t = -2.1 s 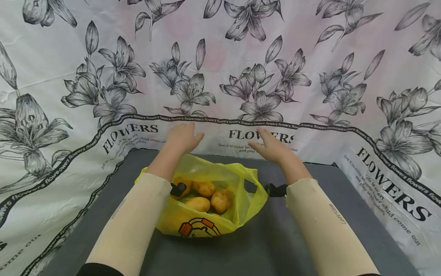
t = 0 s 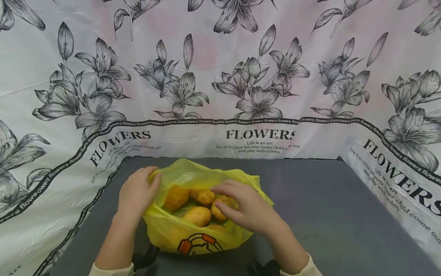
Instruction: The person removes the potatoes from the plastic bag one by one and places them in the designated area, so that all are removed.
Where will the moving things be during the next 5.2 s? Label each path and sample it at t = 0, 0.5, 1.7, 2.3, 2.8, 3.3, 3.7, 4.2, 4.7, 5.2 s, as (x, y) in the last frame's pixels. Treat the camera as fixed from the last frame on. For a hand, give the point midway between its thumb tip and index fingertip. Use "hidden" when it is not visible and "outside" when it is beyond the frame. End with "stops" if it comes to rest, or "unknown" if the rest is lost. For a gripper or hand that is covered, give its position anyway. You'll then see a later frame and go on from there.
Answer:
round brownish potato: (222, 209) (220, 207) (219, 207) (217, 208) (216, 205) (219, 199) (222, 196) (226, 192) (234, 186) (245, 180)
right hand: (217, 197) (220, 199) (228, 204) (224, 208) (225, 204) (227, 199) (230, 195) (234, 189) (242, 183) (252, 176)

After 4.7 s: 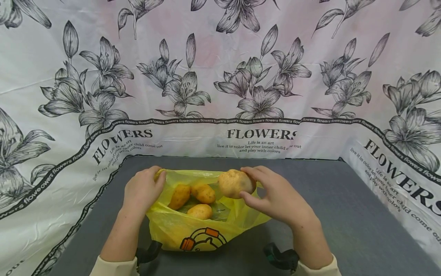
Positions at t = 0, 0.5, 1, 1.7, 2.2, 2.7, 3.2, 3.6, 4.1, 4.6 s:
round brownish potato: (236, 184) (246, 178) (256, 172) (271, 168) (281, 165) (280, 168) (278, 173) (276, 178) (273, 183) (271, 186)
right hand: (243, 181) (254, 174) (263, 169) (278, 164) (286, 162) (284, 165) (283, 170) (281, 175) (278, 181) (277, 184)

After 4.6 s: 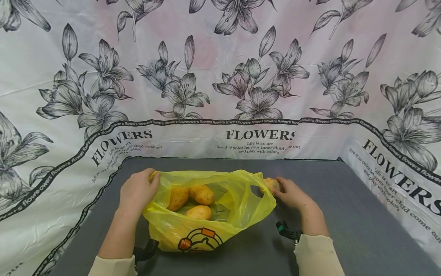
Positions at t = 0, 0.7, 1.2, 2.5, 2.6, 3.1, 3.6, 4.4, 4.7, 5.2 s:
right hand: (277, 184) (276, 184) (278, 175) (259, 169) (255, 171) (238, 180) (232, 182) (217, 195) (212, 199) (208, 207)

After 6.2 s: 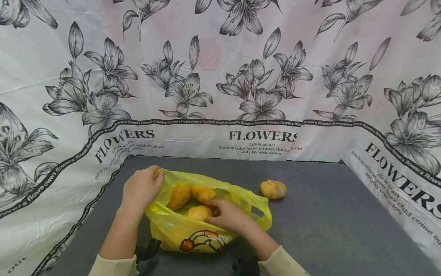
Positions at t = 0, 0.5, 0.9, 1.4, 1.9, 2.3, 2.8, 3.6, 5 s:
oval yellow potato: (200, 214) (199, 214) (197, 214) (198, 214) (198, 208) (201, 202) (212, 195) (233, 184) (276, 170)
right hand: (208, 211) (208, 211) (206, 211) (206, 211) (209, 203) (213, 195) (226, 188) (247, 178) (289, 167)

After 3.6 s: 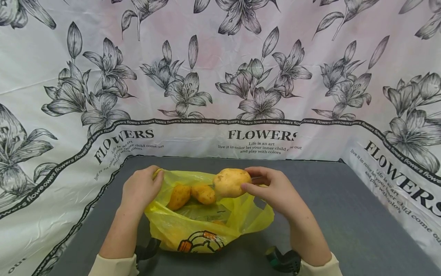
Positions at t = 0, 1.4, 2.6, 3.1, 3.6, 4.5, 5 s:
oval yellow potato: (232, 183) (276, 169) (293, 172) (297, 176) (301, 181) (301, 188) (301, 189)
right hand: (246, 177) (288, 166) (305, 168) (308, 172) (312, 177) (313, 185) (314, 185)

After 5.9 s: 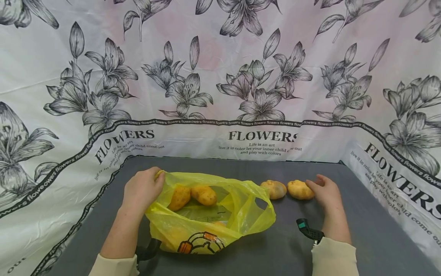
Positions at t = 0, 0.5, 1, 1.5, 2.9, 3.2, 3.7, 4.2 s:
pale yellow potato: (218, 228) (218, 228) (218, 228) (218, 228) (218, 228) (218, 228) (217, 229) (212, 221)
right hand: (315, 177) (303, 161) (274, 161) (256, 166) (215, 213) (220, 219) (220, 227) (219, 216)

